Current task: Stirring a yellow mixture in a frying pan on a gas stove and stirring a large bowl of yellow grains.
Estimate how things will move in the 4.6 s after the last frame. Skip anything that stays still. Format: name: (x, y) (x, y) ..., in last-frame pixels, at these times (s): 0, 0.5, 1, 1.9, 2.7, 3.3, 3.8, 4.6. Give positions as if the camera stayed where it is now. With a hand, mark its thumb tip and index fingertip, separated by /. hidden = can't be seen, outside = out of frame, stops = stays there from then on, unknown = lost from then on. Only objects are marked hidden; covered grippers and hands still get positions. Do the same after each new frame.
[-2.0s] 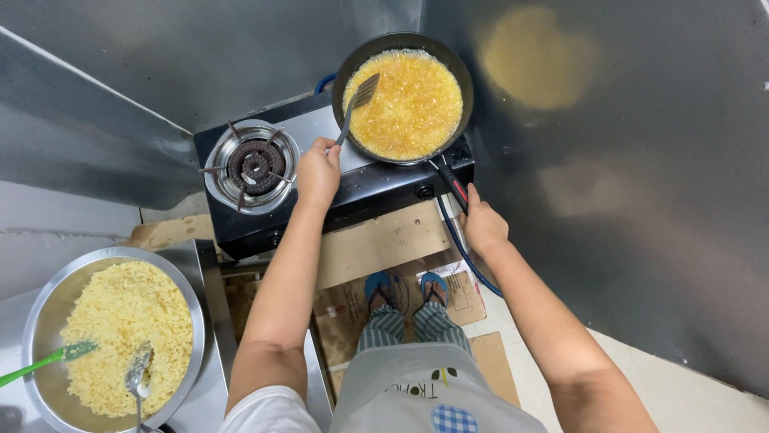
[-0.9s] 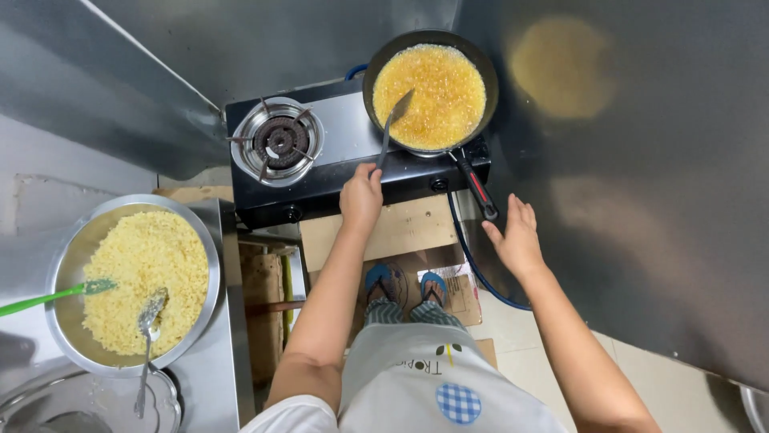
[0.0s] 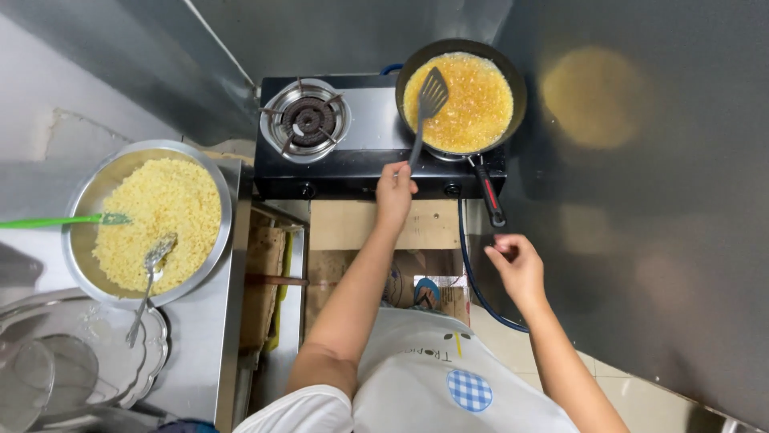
dark grey slotted spatula: (422, 124) (474, 136) (482, 146) (340, 146) (357, 147) (392, 151) (415, 150) (470, 143)
metal spoon: (149, 283) (149, 283) (151, 275) (196, 252) (168, 226) (140, 265) (124, 291) (159, 275)
left hand: (405, 167)/(408, 165) (453, 184)/(440, 165) (164, 299)/(145, 283) (177, 288)/(184, 272) (150, 257)/(156, 254) (122, 292)/(132, 291) (102, 314)/(117, 298) (144, 296)/(150, 286)
right hand: (485, 249)/(496, 244) (452, 179)/(450, 186) (490, 193)/(481, 194) (351, 203)/(348, 198) (362, 208)/(360, 206) (394, 209)/(392, 208) (417, 210)/(413, 208) (464, 210)/(472, 208)

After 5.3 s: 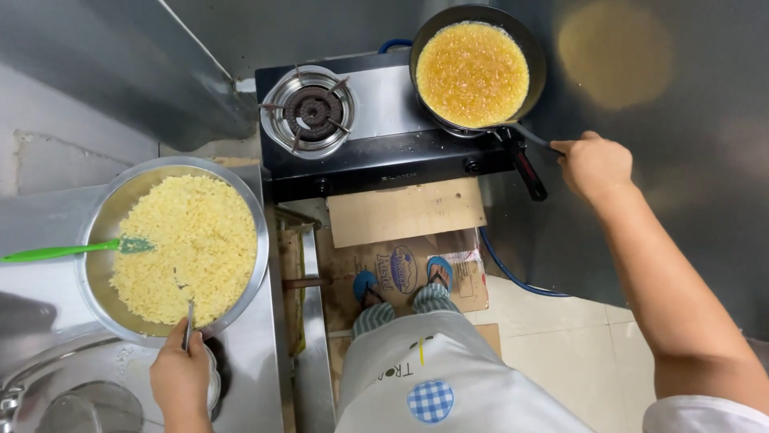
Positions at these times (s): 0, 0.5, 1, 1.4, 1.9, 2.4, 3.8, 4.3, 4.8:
dark grey slotted spatula: (519, 130) (502, 106) (492, 75) (479, 68) (480, 100) (508, 115) (487, 75) (496, 104) (514, 118)
right hand: (560, 157)/(554, 144) (531, 133)/(523, 123) (521, 109)/(507, 90) (501, 97)/(490, 88) (511, 126)/(493, 126) (533, 132)/(524, 128) (513, 102)/(495, 94) (521, 132)/(510, 129) (558, 138)/(531, 143)

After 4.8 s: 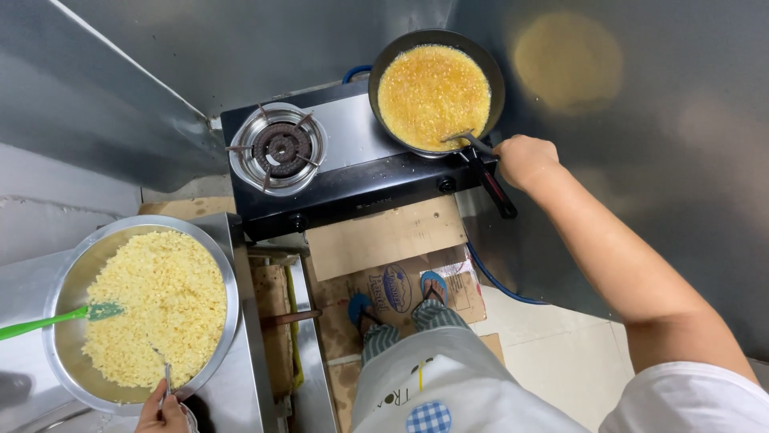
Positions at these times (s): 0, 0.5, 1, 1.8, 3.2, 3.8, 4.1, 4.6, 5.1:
dark grey slotted spatula: (473, 142) (478, 115) (450, 95) (450, 137) (451, 103) (439, 110) (450, 134) (482, 143) (441, 134)
right hand: (518, 159)/(494, 165) (509, 146)/(495, 142) (480, 131)/(466, 115) (477, 164)/(464, 161) (477, 128)/(462, 122) (468, 139)/(455, 135) (484, 157)/(467, 156) (518, 152)/(504, 147) (465, 153)/(455, 151)

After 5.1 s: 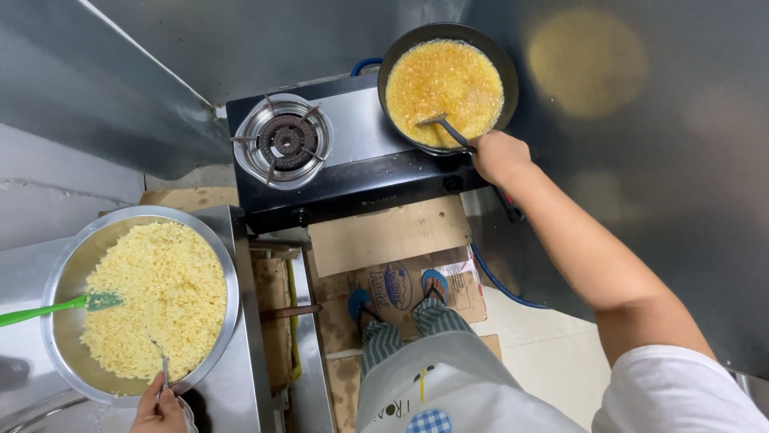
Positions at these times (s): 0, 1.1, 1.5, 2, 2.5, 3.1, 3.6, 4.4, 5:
dark grey slotted spatula: (453, 132) (471, 122) (481, 142) (489, 139) (484, 106) (465, 106) (472, 141) (479, 130) (457, 90)
right hand: (477, 152)/(465, 151) (498, 144)/(484, 141) (511, 158)/(494, 153) (521, 158)/(502, 151) (504, 130)/(496, 122) (491, 134)/(477, 129) (501, 163)/(486, 154) (506, 151)/(494, 142) (475, 113)/(467, 107)

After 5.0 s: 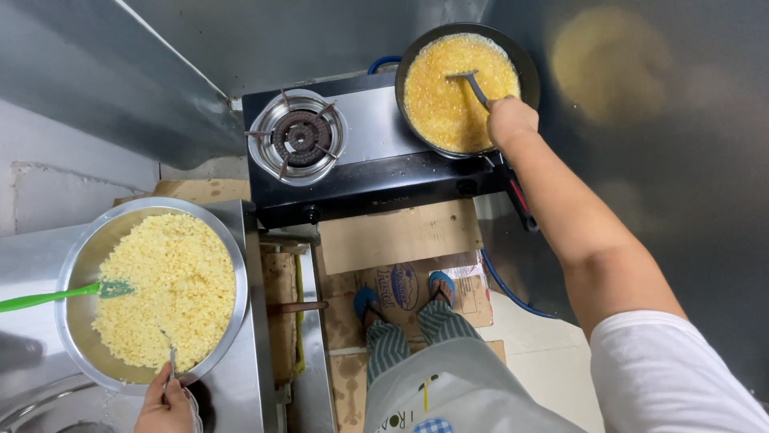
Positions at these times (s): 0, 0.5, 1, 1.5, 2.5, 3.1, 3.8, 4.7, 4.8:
dark grey slotted spatula: (477, 91) (476, 126) (502, 140) (481, 143) (480, 97) (487, 142) (509, 134) (473, 105) (475, 113)
right hand: (495, 116)/(486, 109) (506, 160)/(490, 152) (541, 158)/(523, 150) (509, 166)/(496, 158) (510, 120)/(490, 109) (517, 168)/(501, 157) (539, 156)/(526, 146) (499, 132)/(484, 122) (505, 141)/(487, 129)

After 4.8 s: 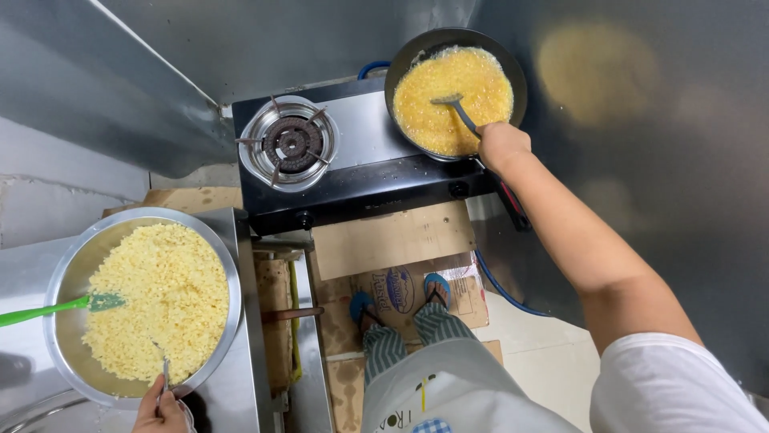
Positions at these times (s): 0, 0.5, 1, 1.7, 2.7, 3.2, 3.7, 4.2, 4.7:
dark grey slotted spatula: (464, 115) (474, 148) (494, 156) (450, 113) (475, 145) (472, 146) (464, 107) (480, 113) (494, 149)
right hand: (493, 143)/(476, 131) (499, 171)/(489, 159) (526, 174)/(517, 163) (473, 137)/(463, 131) (497, 175)/(492, 162) (495, 173)/(485, 165) (494, 136)/(475, 123) (508, 146)/(490, 136) (519, 177)/(504, 170)

